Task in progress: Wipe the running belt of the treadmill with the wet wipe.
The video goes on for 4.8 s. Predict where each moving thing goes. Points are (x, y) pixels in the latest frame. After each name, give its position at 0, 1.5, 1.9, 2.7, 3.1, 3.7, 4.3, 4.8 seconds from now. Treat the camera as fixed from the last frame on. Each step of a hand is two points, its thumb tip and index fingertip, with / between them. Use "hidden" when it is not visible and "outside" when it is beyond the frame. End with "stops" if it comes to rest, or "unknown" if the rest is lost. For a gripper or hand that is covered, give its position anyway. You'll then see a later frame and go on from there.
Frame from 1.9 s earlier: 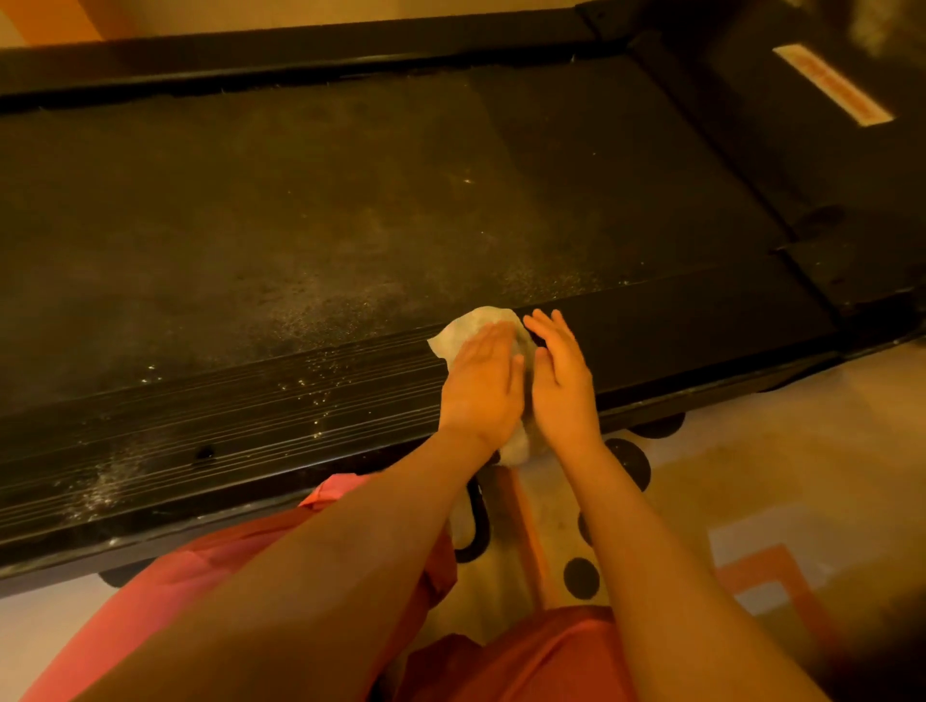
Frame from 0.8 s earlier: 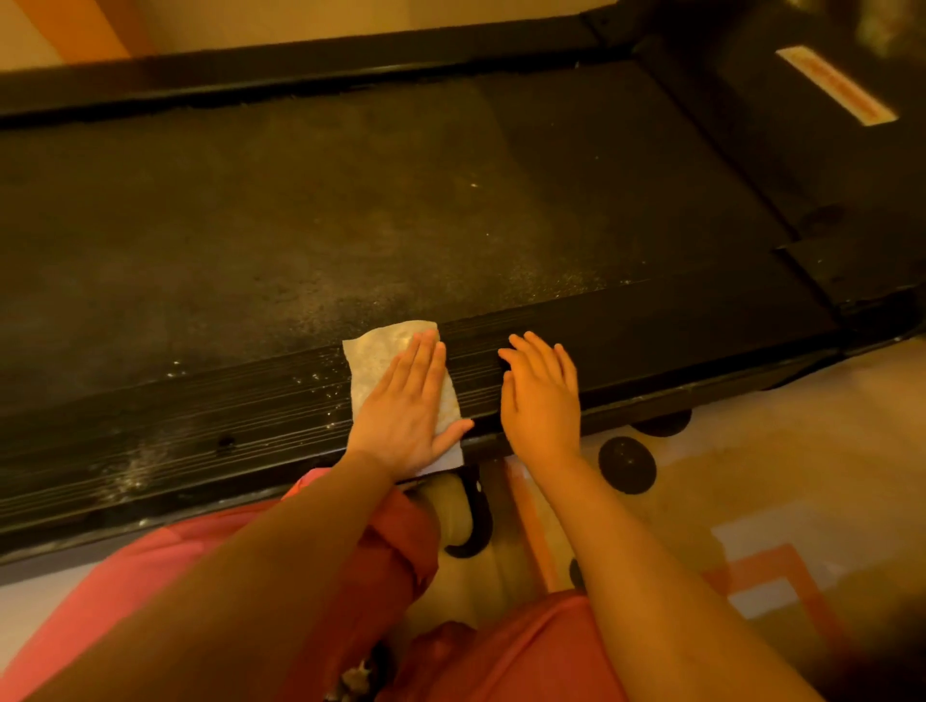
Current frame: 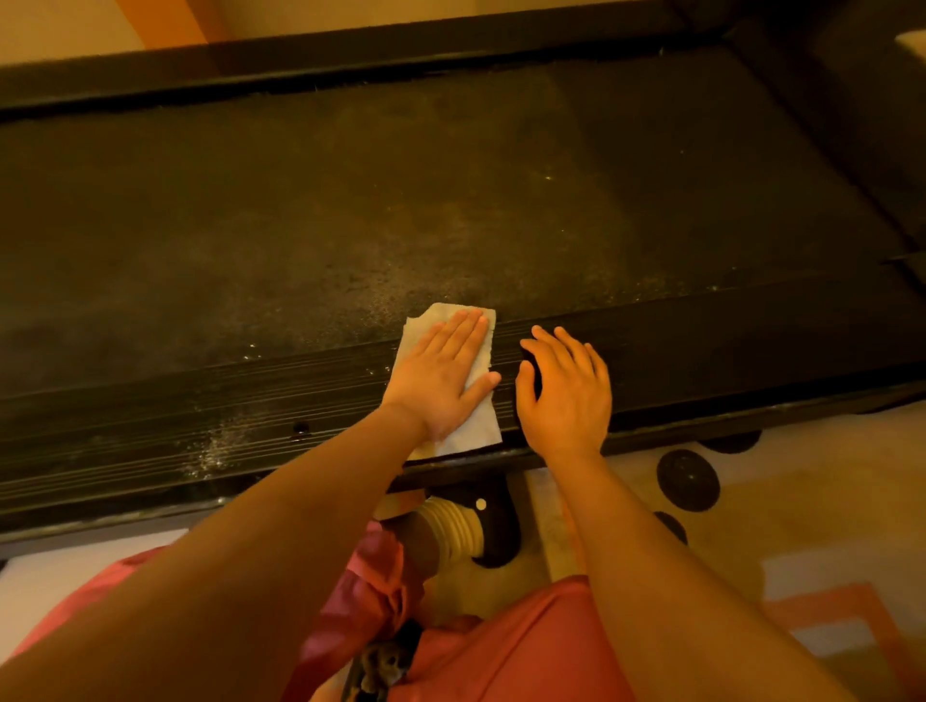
white wet wipe: (449, 379) (309, 423) (256, 429) (357, 395) (225, 405) (323, 411) (332, 417) (154, 442)
left hand: (497, 371)/(480, 314) (354, 438)/(345, 385) (307, 438)/(296, 384) (387, 395)/(401, 343) (264, 396)/(268, 346) (369, 426)/(364, 358) (380, 443)/(376, 378) (192, 449)/(198, 394)
right hand: (529, 360)/(527, 343) (527, 361)/(528, 342) (384, 389)/(395, 359) (389, 387)/(398, 344) (387, 389)/(399, 356) stops

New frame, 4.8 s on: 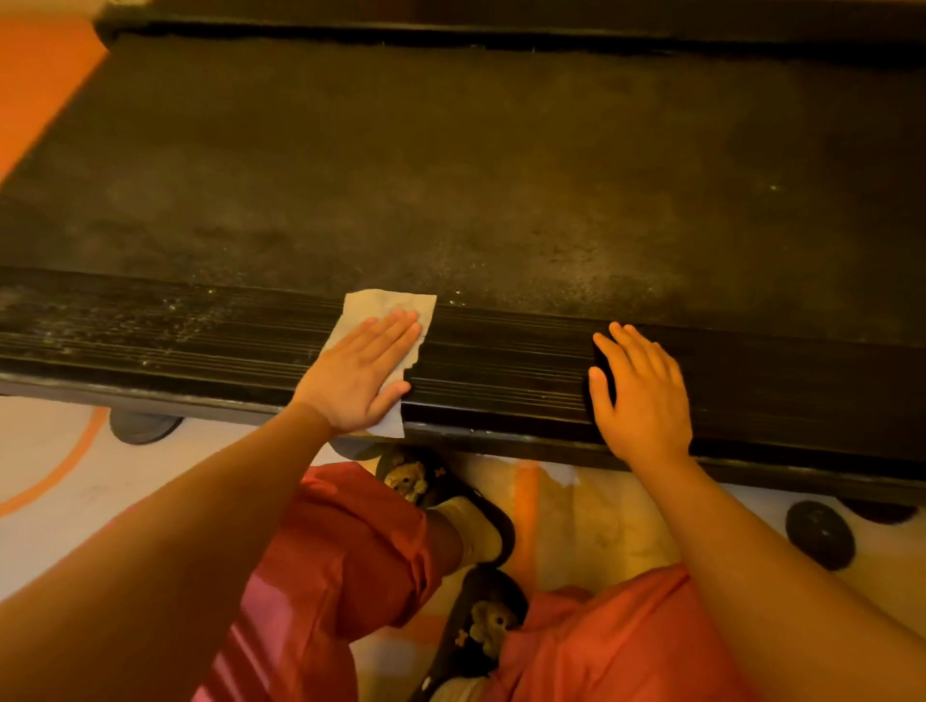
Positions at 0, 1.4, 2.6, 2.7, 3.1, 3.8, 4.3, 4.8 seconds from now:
white wet wipe: (376, 359) (289, 349) (390, 352) (385, 351) (302, 332) (155, 323) (128, 304) (123, 329)
left hand: (410, 374)/(412, 325) (325, 363)/(324, 313) (416, 359)/(438, 320) (415, 357)/(436, 318) (329, 325)/(343, 282) (184, 306)/(178, 268) (151, 280)/(138, 249) (154, 313)/(135, 279)
right hand: (595, 365)/(602, 339) (494, 355)/(504, 324) (416, 325)/(436, 293) (418, 324)/(440, 293) (418, 324)/(436, 299) (241, 321)/(251, 278) (209, 329)/(243, 284) (218, 331)/(253, 292)

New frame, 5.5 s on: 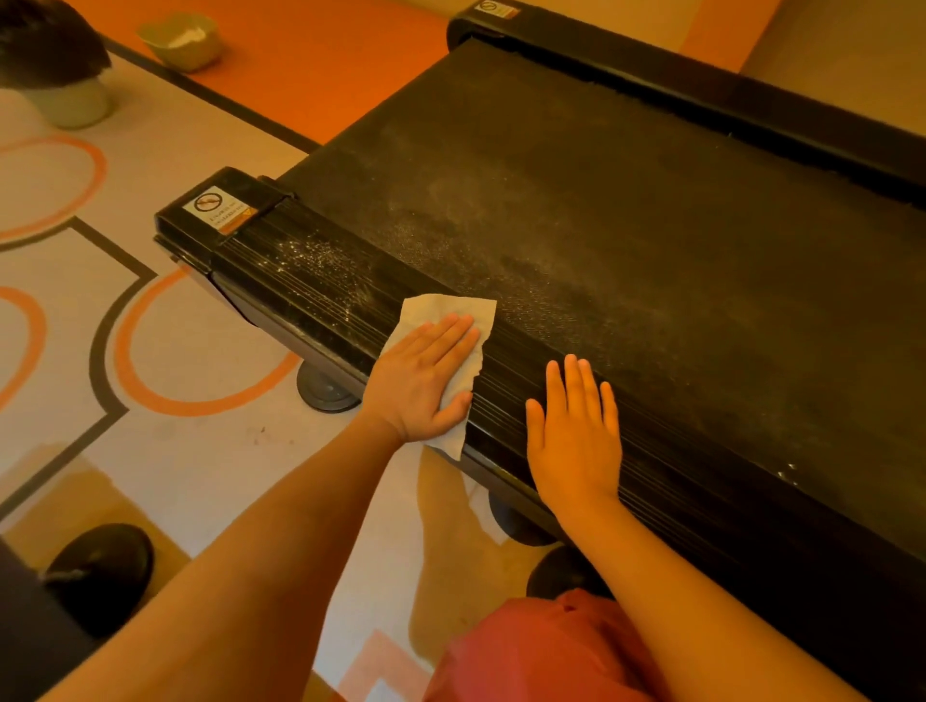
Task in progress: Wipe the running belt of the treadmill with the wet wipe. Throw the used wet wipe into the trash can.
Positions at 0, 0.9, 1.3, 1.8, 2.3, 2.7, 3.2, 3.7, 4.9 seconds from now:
white wet wipe: (438, 368) (345, 306) (389, 313) (326, 270) (315, 320) (394, 299) (316, 259) (314, 308) (273, 240)
left hand: (472, 387)/(470, 333) (380, 320)/(374, 272) (417, 323)/(426, 275) (363, 254)/(344, 219) (350, 303)/(315, 274) (428, 301)/(424, 254) (351, 242)/(326, 209) (350, 283)/(317, 256) (314, 228)/(293, 193)
right hand: (534, 392)/(562, 367) (434, 346)/(468, 298) (435, 344)/(467, 296) (439, 340)/(467, 298) (441, 342)/(469, 296) (448, 339)/(470, 295) (446, 338)/(468, 298) stops

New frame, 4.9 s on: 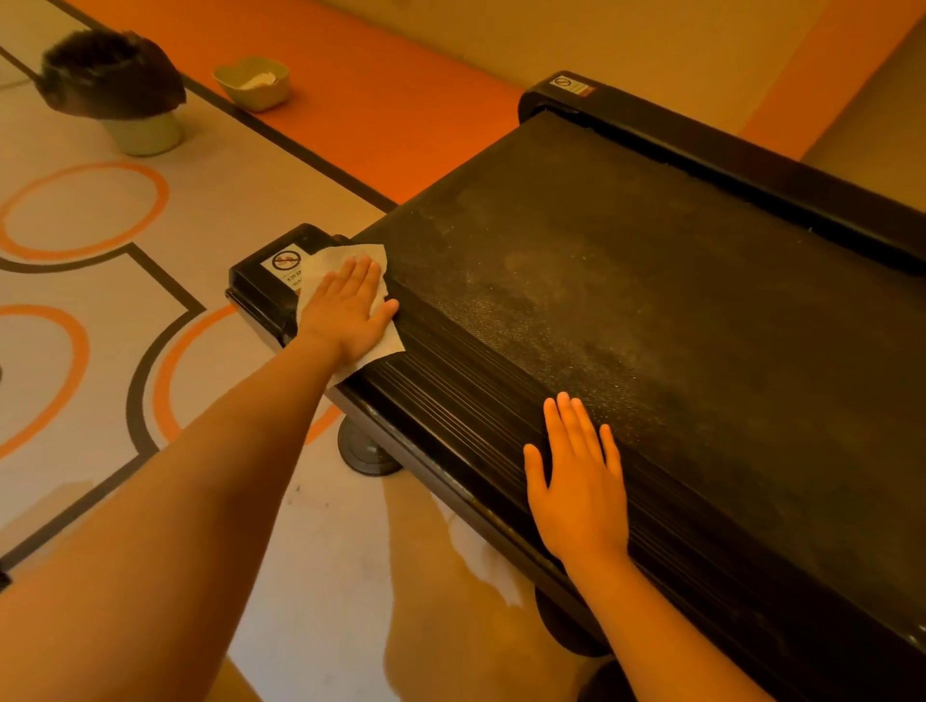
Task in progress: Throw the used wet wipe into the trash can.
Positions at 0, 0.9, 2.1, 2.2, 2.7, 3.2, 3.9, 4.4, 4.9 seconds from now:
white wet wipe: (347, 305) (486, 437) (369, 350) (423, 394) (565, 495) (707, 594) (682, 558) (556, 445) (410, 386)
left hand: (391, 298)/(372, 259) (525, 451)/(528, 412) (411, 347)/(396, 307) (471, 407)/(458, 360) (623, 532)/(603, 463) (762, 657)/(764, 583) (711, 609)/(742, 556) (593, 432)/(599, 400) (434, 339)/(424, 356)
right hand: (534, 441)/(556, 398) (540, 435)/(555, 392) (540, 441)/(553, 396) (542, 440)/(550, 396) (766, 586)/(748, 538) (800, 633)/(777, 583) (782, 622)/(770, 571) (653, 488)/(666, 455) (493, 368)/(491, 344)

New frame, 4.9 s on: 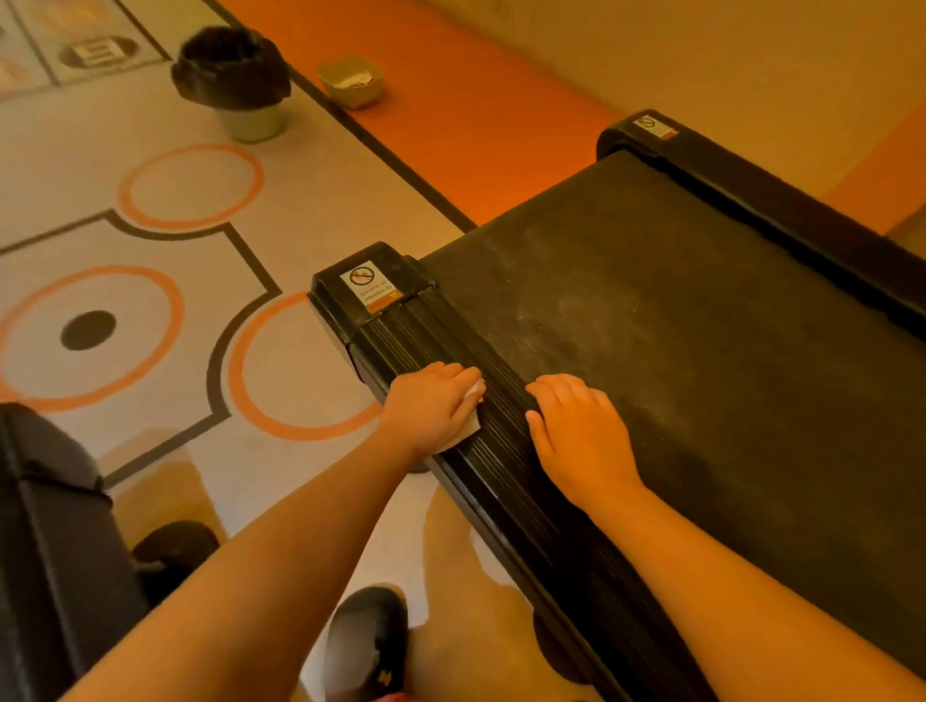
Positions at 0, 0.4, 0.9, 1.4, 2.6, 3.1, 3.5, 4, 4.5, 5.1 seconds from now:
white wet wipe: (454, 417) (317, 316) (210, 91) outside outside outside outside hidden hidden hidden
left hand: (483, 382)/(471, 390) (344, 258)/(338, 270) (239, 67)/(223, 87) outside outside outside unknown
right hand: (530, 414)/(532, 391) (394, 294)/(397, 274) (264, 57)/(312, 77) outside outside outside unknown

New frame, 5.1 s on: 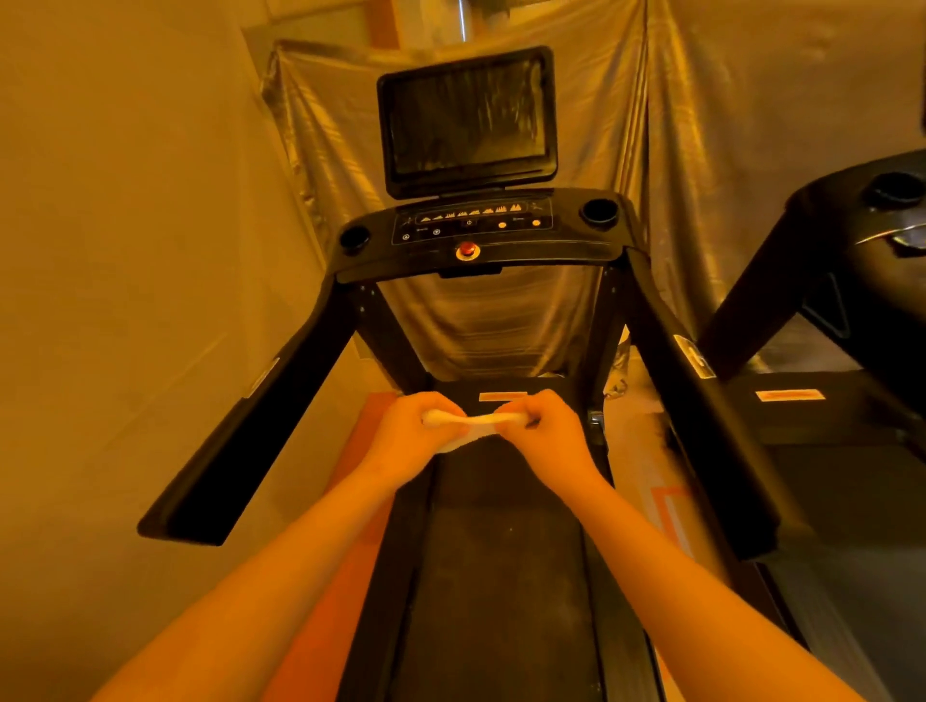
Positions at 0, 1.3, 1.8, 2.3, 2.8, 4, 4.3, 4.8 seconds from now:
white wet wipe: (475, 427) (430, 264) (426, 241) (349, 259) (329, 269) (323, 267) stops
left hand: (473, 422)/(467, 423) (441, 286)/(435, 263) (431, 263)/(428, 238) (344, 257)/(342, 255) (322, 267)/(327, 269) (337, 274)/(327, 267) stops
right hand: (500, 420)/(493, 413) (420, 263)/(425, 252) (428, 241)/(422, 232) (359, 254)/(354, 251) (343, 261)/(344, 253) (342, 260)/(345, 252) (342, 260)/(345, 252) (345, 254)/(349, 235)

